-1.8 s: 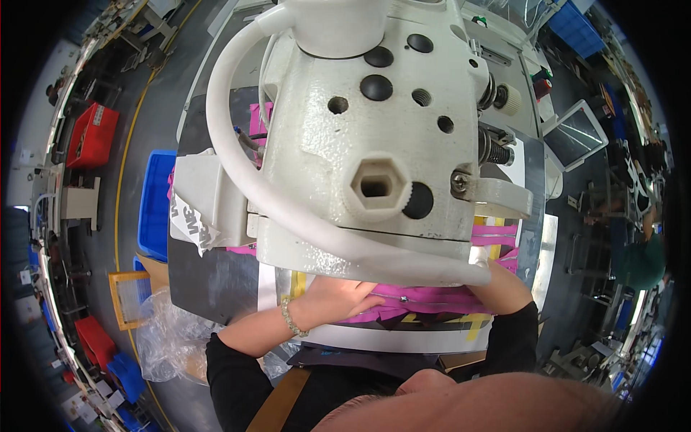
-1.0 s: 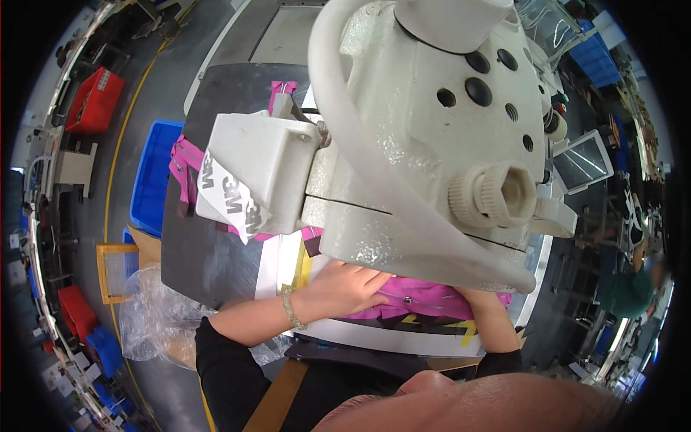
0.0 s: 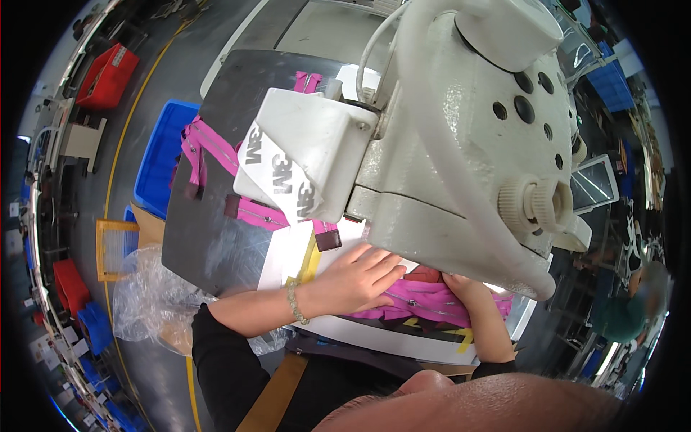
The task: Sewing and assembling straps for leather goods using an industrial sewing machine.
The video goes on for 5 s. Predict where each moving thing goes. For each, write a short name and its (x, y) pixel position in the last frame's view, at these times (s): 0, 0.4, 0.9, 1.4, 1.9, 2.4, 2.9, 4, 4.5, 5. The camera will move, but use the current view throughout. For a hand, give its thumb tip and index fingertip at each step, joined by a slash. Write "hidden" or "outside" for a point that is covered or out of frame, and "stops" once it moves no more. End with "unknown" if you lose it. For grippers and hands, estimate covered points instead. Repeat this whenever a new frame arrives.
left hand: (387, 304)/(399, 272) (387, 305)/(398, 273) (386, 304)/(398, 272) (386, 303)/(400, 272) (388, 305)/(402, 269) (386, 307)/(399, 276) (394, 304)/(407, 273) (395, 302)/(400, 271) (388, 291)/(390, 269) (375, 246)/(387, 226)
right hand: (425, 252)/(425, 232) (430, 254)/(429, 235) (441, 268)/(438, 251) (441, 263)/(440, 248) (441, 260)/(444, 246) (435, 267)/(433, 246) (441, 264)/(440, 254) (434, 265)/(430, 249) (415, 263)/(410, 251) (417, 254)/(413, 243)

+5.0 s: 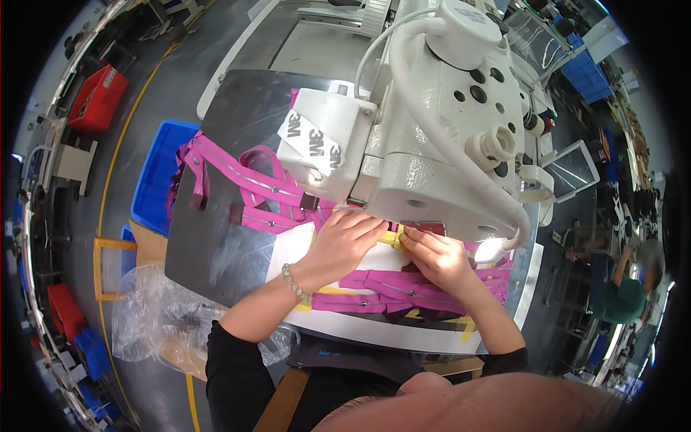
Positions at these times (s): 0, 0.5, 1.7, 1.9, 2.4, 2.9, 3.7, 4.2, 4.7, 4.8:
pink zipper with dark leather end tab: hidden hidden (465, 245) (462, 240) (458, 237) stops
right hand: (411, 250)/(407, 239) (411, 250)/(406, 238) (405, 252)/(402, 236) (403, 251)/(399, 227) (394, 245)/(397, 219) (394, 245)/(395, 218) (393, 243)/(396, 220) (393, 245)/(396, 221) (406, 248)/(403, 232) (407, 246)/(404, 232)

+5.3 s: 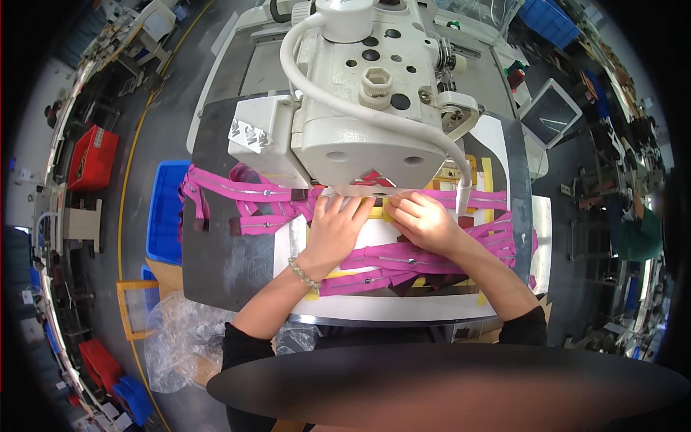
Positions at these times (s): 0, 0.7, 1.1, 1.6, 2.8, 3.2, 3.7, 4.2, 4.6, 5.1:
pink zipper with dark leather end tab: (446, 199) (446, 200) (461, 195) (458, 191) (445, 203) (443, 204) (445, 204) (450, 206) stops
pink zipper with dark leather end tab: (242, 191) (242, 191) (241, 191) (225, 191) (242, 185) (245, 193) (245, 192) (249, 198) stops
left hand: (363, 219)/(371, 199) (357, 219)/(367, 199) (347, 217)/(344, 195) (346, 208)/(352, 181) (366, 224)/(353, 182) (355, 208)/(348, 205) (346, 203)/(341, 206) (357, 214)/(349, 214) stops
right hand: (397, 224)/(391, 210) (397, 223)/(390, 211) (392, 222)/(383, 206) (392, 212)/(387, 203) (395, 226)/(389, 214) (405, 196)/(403, 183) (413, 191)/(410, 165) (409, 205)/(398, 194) (401, 207)/(392, 200) (400, 210)/(387, 203)

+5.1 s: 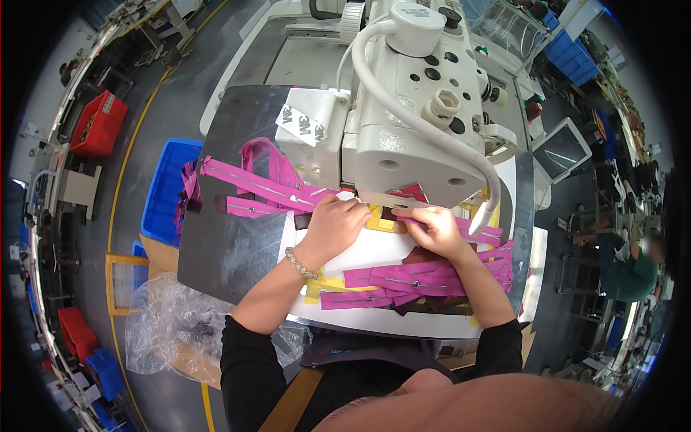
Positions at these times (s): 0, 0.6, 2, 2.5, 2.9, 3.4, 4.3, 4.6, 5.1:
pink zipper with dark leather end tab: (459, 227) (455, 221) (393, 276) (398, 271) (398, 276) (396, 273) (410, 275) (347, 279) (335, 276)
pink zipper with dark leather end tab: (266, 188) (266, 188) (278, 212) stops
left hand: (367, 218)/(362, 216) (369, 218)/(365, 216) (383, 248)/(399, 218) (385, 240)/(393, 211) (384, 237)/(393, 213) (388, 254)/(399, 214) (373, 228)/(381, 215) (353, 223)/(359, 210) (346, 230)/(350, 217)
right hand: (409, 223)/(398, 214) (399, 211)/(393, 193) (386, 298)/(383, 280) (397, 289)/(387, 275) (397, 292)/(388, 275) (395, 290)/(386, 274) (450, 342)/(434, 332) (348, 362)/(322, 345) (394, 323)/(387, 309)

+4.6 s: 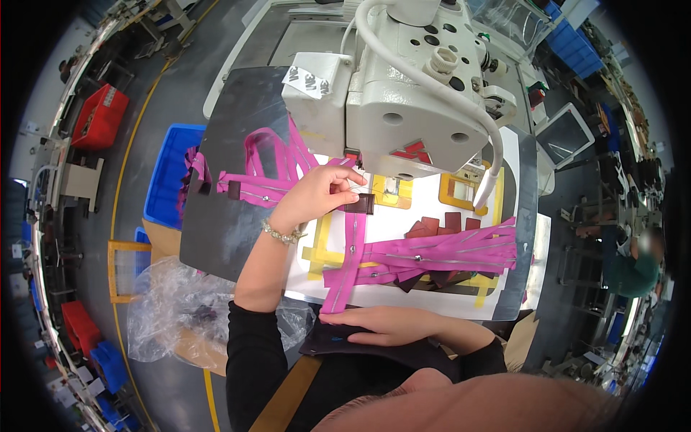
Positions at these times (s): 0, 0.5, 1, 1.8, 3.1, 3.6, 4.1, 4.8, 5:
pink zipper with dark leather end tab: (351, 257) (339, 254) (339, 254) (338, 270) stops
small dark brown leather tab: hidden hidden hidden (415, 232) (401, 224) (398, 219) stops
left hand: (357, 198)/(363, 186) (350, 206)/(354, 193) (362, 191)/(357, 189) (394, 218)/(392, 215) (396, 232)/(389, 229) (392, 224)/(385, 222) (392, 223)/(383, 222) (389, 223)/(379, 218) (394, 223)/(383, 222)
right hand: (352, 341)/(325, 323) (399, 301)/(392, 287) (426, 236)/(430, 222) (420, 239)/(421, 233) (402, 238)/(403, 223) (399, 232)/(400, 222) stops

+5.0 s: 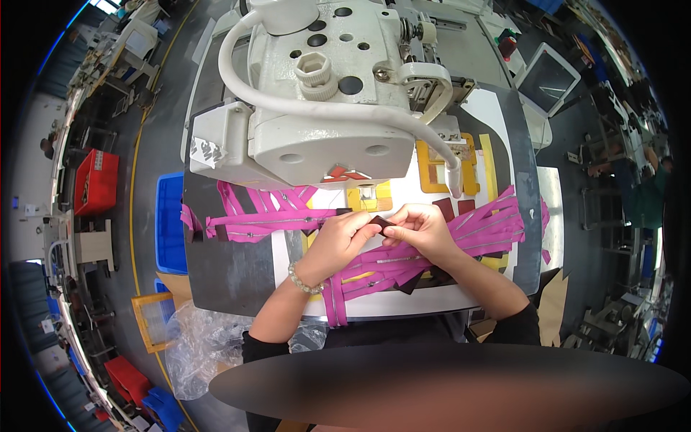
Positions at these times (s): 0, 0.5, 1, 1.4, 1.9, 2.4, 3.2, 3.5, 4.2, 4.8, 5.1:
pink zipper with dark leather end tab: (273, 217) (273, 217) (273, 217) (273, 217) (273, 217) (273, 217) (273, 217) (273, 217) (247, 215) stops
small dark brown leather tab: (381, 225) (382, 223) (384, 232) (382, 221) (383, 221) (383, 221) (381, 220) (381, 220) (371, 188) stops
left hand: (378, 228)/(369, 229) (379, 228)/(367, 231) (380, 235)/(369, 239) (386, 235)/(372, 237) (382, 224)/(373, 231) (379, 220)/(371, 229) (376, 222)/(377, 228) (376, 222)/(377, 227) (326, 199)/(320, 193) (374, 225)/(371, 210) (372, 222)/(372, 208)
right hand: (389, 231)/(387, 226) (388, 229)/(387, 224) (388, 240)/(399, 241) (387, 229)/(399, 232) (386, 230)/(400, 233) (384, 231)/(399, 232) (385, 229)/(394, 229) (384, 227)/(393, 229) (372, 182)/(383, 193) stops

